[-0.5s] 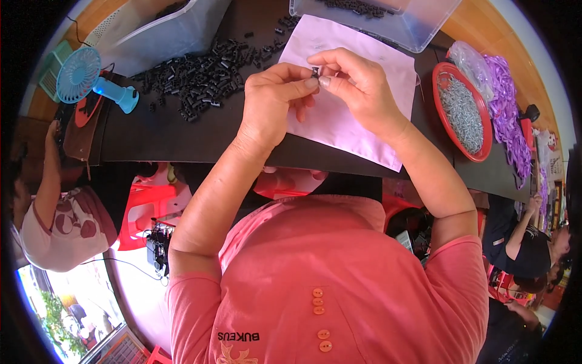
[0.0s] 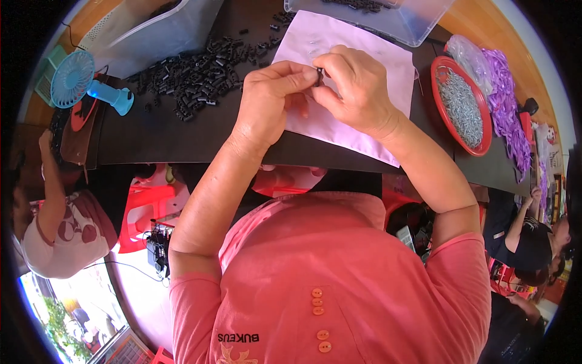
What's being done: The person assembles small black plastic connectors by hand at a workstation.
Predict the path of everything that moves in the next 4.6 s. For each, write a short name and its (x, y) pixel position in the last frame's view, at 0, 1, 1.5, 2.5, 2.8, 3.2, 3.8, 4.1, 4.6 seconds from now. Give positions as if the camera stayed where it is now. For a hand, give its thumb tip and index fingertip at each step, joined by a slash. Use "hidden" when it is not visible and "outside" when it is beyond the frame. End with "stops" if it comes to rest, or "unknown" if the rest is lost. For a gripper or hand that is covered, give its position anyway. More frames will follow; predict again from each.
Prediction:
small black plastic connector: hidden hidden hidden hidden hidden hidden hidden (286, 69) (330, 66)
tiny metal wire spring: hidden hidden hidden hidden (337, 29) (324, 46) (310, 77) (317, 62) (327, 50)
left hand: (310, 74)/(315, 76) outside (306, 54)/(300, 49) (316, 55)/(312, 49) (332, 33)/(327, 41) (307, 50)/(305, 61) (252, 85)/(255, 73) (284, 78)/(280, 74) (319, 56)/(330, 73)
right hand: (320, 85)/(324, 70) (352, 40)/(355, 35) (348, 45)/(348, 43) (352, 44)/(349, 41) (351, 38)/(346, 33) (339, 56)/(335, 51) (320, 81)/(319, 76) (325, 68)/(327, 63) (336, 55)/(334, 51)

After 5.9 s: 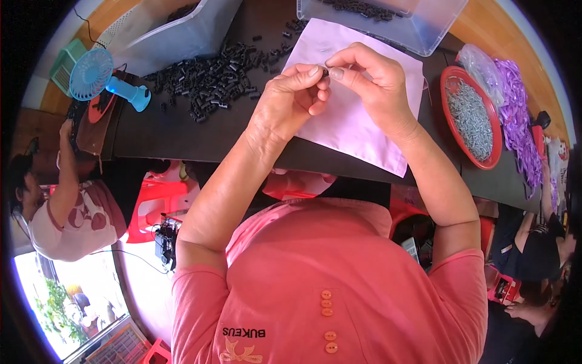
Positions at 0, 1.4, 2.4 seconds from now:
left hand: (315, 67)/(321, 73) (359, 107)/(353, 106) (357, 103)/(353, 104)
right hand: (336, 73)/(336, 68) (339, 60)/(332, 54) (298, 52)/(299, 49)

